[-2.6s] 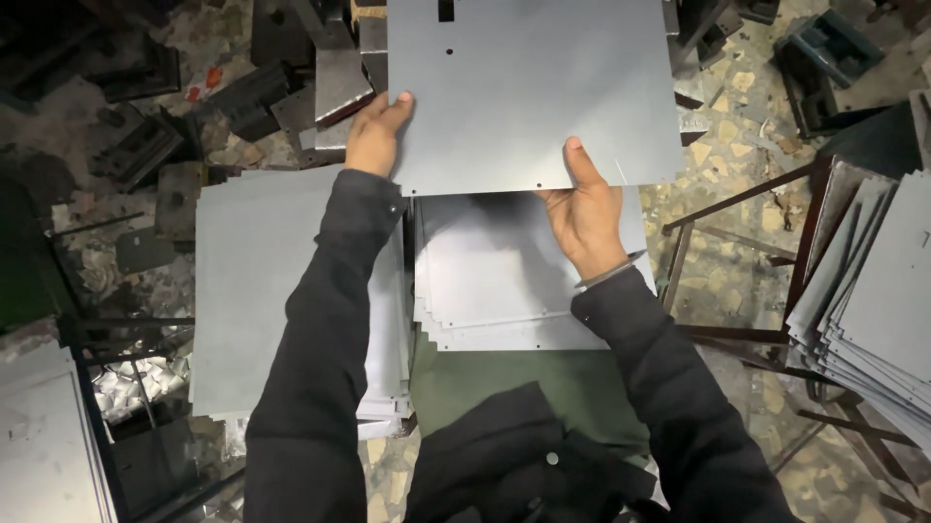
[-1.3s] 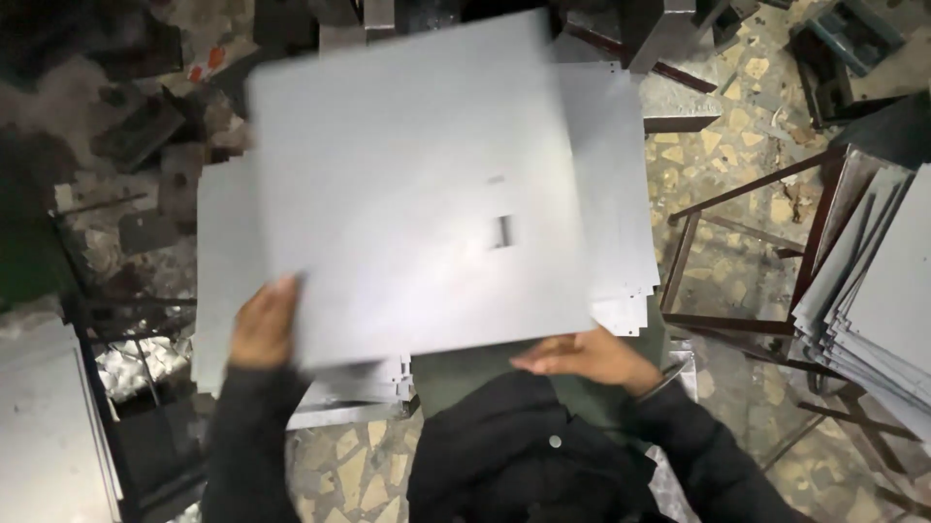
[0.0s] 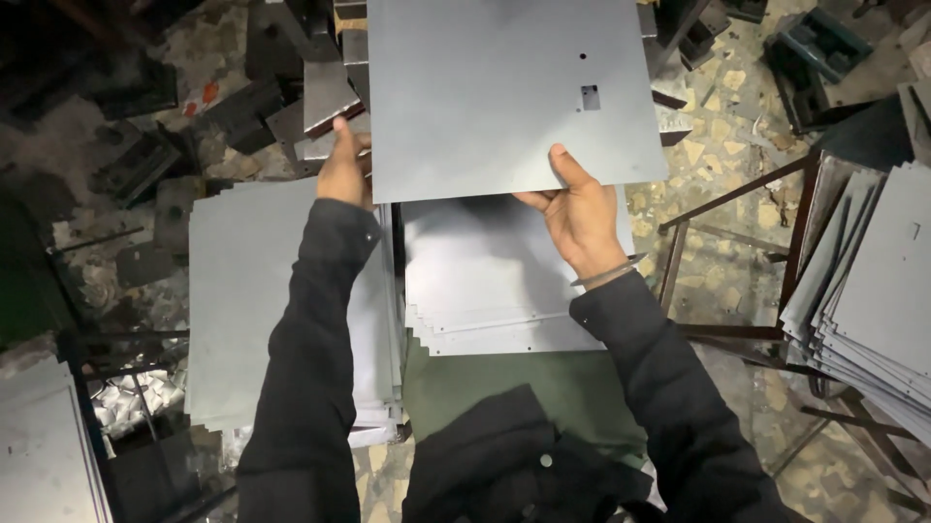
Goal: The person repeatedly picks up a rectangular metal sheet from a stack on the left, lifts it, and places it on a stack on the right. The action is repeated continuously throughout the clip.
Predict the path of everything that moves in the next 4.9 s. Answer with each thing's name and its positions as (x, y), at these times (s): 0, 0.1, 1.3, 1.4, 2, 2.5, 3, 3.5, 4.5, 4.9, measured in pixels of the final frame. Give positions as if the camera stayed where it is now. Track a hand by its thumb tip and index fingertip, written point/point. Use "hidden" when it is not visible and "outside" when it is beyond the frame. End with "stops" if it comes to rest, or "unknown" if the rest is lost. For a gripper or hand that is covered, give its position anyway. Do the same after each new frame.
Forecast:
grey metal sheet with cutout: (509, 80) (511, 80) (492, 295) (485, 283) (516, 100) (515, 92) (514, 88) (523, 188) (519, 252) (519, 252)
grey metal sheet with cutout: (262, 298) (262, 298) (262, 298) (262, 298) (262, 298) (262, 298) (262, 298) (213, 378) (500, 87) (525, 83)
left hand: (332, 121)/(382, 134) (358, 140)/(378, 154) (407, 192)/(410, 162) (374, 148)/(386, 128) (389, 142)/(371, 132) (386, 125)/(392, 114) (232, 288)/(170, 292) outside/(134, 498) (400, 137)/(393, 155) (407, 140)/(406, 149)
right hand: (559, 151)/(554, 148) (561, 146)/(550, 148) (664, 234)/(656, 230) (648, 248)/(644, 239) (570, 178)/(575, 164) (569, 151)/(561, 146) (574, 146)/(560, 142) (557, 295)/(567, 322) (562, 150)/(556, 146) (577, 143)/(571, 140)

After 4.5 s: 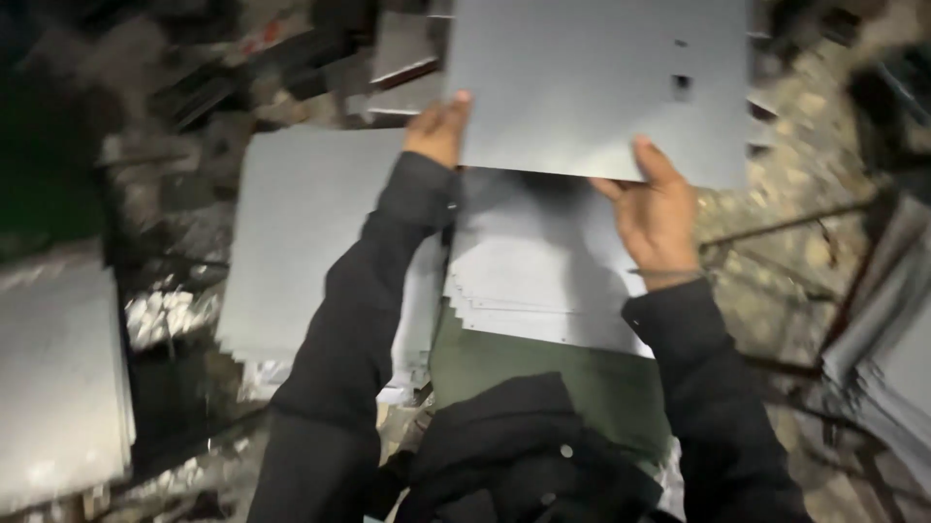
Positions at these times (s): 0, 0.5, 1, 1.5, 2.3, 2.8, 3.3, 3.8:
grey metal sheet with cutout: (599, 65) (621, 66) (510, 92) (520, 92) (669, 55) (675, 67) (682, 198) (594, 188)
left hand: (471, 102)/(457, 119) (481, 106)/(472, 116) (515, 111)/(547, 117) (522, 127)/(539, 127) (522, 122)/(513, 122) (532, 109)/(520, 115) (511, 190)/(503, 162) (438, 151)/(458, 130)

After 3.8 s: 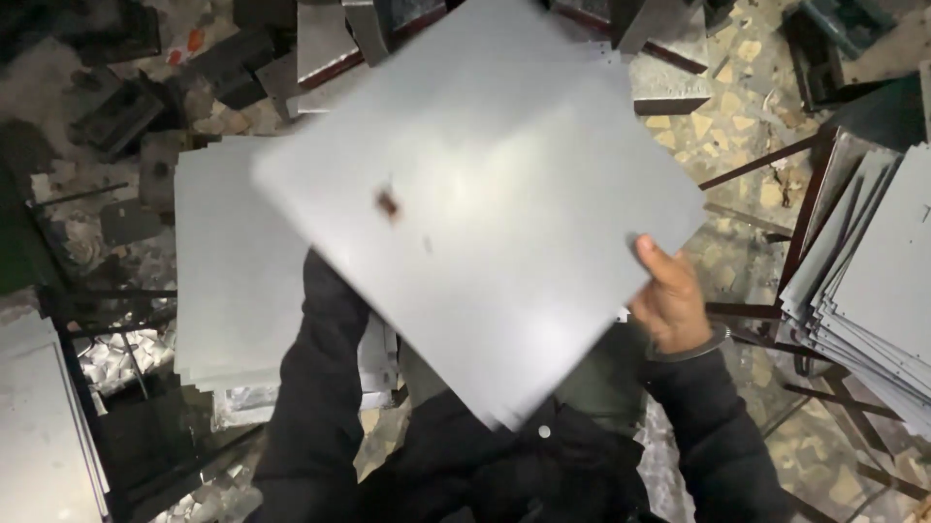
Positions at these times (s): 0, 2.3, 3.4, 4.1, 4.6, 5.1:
grey metal sheet with cutout: (480, 203) (521, 69) (515, 67) (517, 66) stops
left hand: (339, 179)/(361, 152) (369, 112)/(382, 100) (381, 87)/(370, 86) (386, 87)/(373, 86) (389, 85)/(376, 86) (387, 80)/(366, 84)
right hand: (646, 251)/(638, 233) (927, 229)/(884, 185) (577, 134)/(566, 144) (582, 136)/(570, 143) (585, 132)/(572, 137) (584, 127)/(573, 139)

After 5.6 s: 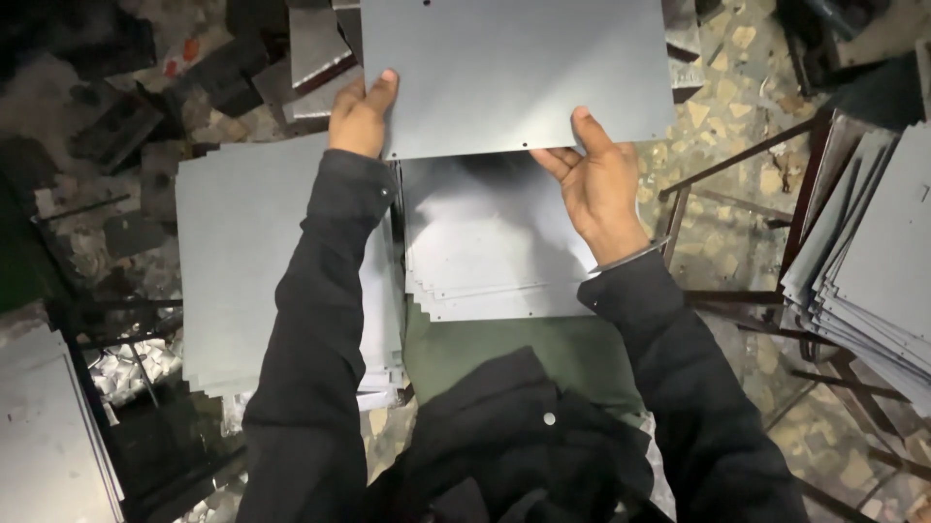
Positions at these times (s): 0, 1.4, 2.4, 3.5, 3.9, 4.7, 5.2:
grey metal sheet with cutout: (516, 52) (505, 228) stops
grey metal sheet with cutout: (250, 261) (287, 271) (393, 171) (504, 40) (505, 43) (510, 41) (515, 45)
left hand: (387, 76)/(372, 79) (201, 391)/(205, 406) (288, 313)/(288, 296) (402, 103)/(403, 113) (402, 108)/(402, 114) (408, 106)/(405, 113) (412, 104)/(412, 113)
right hand: (582, 113)/(568, 122) (549, 273)/(524, 277) (493, 353)/(492, 270) (561, 100)/(545, 108) (561, 102)/(548, 108) (564, 106)/(551, 113) (567, 102)/(558, 110)

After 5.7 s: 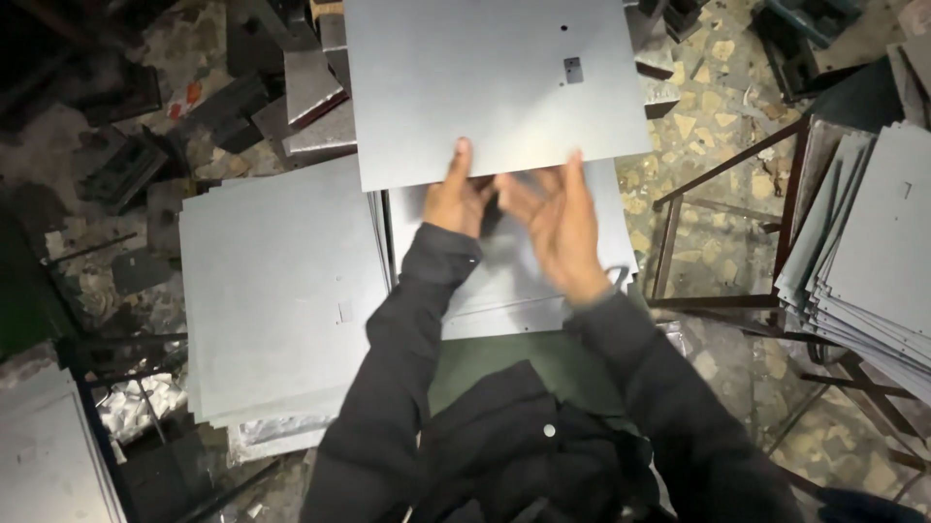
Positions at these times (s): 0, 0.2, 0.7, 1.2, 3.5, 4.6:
grey metal sheet with cutout: (495, 65) (502, 100) (470, 333) (489, 108) (487, 85) (494, 194)
left hand: (461, 143)/(459, 138) (481, 194)/(470, 185) (368, 238)/(384, 213) (372, 187)/(368, 158) (363, 126)/(360, 125) (332, 227)/(332, 219)
right hand: (585, 162)/(545, 158) (656, 206)/(612, 191) (651, 271)/(643, 267) (593, 180)/(577, 167) (589, 123)/(572, 122) (549, 268)/(528, 300)

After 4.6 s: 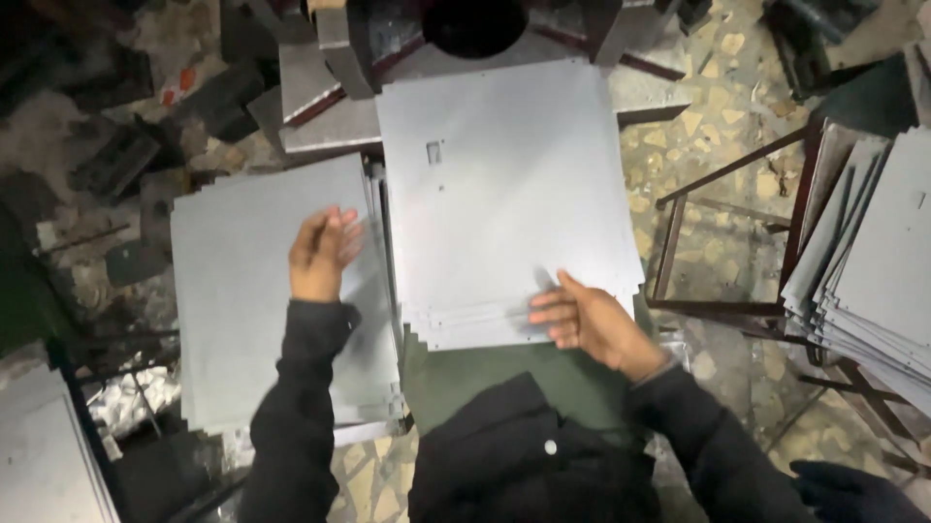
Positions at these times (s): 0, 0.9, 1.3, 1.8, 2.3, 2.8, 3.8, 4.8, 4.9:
grey metal sheet with cutout: (506, 189) (515, 195) (505, 196) (516, 188) (526, 199) (529, 190) (443, 329) stops
grey metal sheet with cutout: (262, 291) (262, 291) (262, 291) (262, 291) (262, 291) (262, 291) (262, 291) (442, 169) (453, 131)
left hand: (337, 219)/(336, 210) (432, 226)/(410, 216) (436, 235)/(396, 223) (444, 238)/(400, 219) (537, 111)/(521, 72) (542, 85)/(522, 85) (263, 264)/(199, 263) (334, 269)/(328, 265) (357, 205)/(367, 236)
right hand: (560, 269)/(536, 300) (625, 200)/(638, 204) (639, 217)/(618, 209) (600, 226)/(640, 201) (484, 357)/(509, 293) (487, 354)/(510, 293) (512, 336)/(513, 305) (514, 287)/(505, 295) (548, 238)/(542, 275)

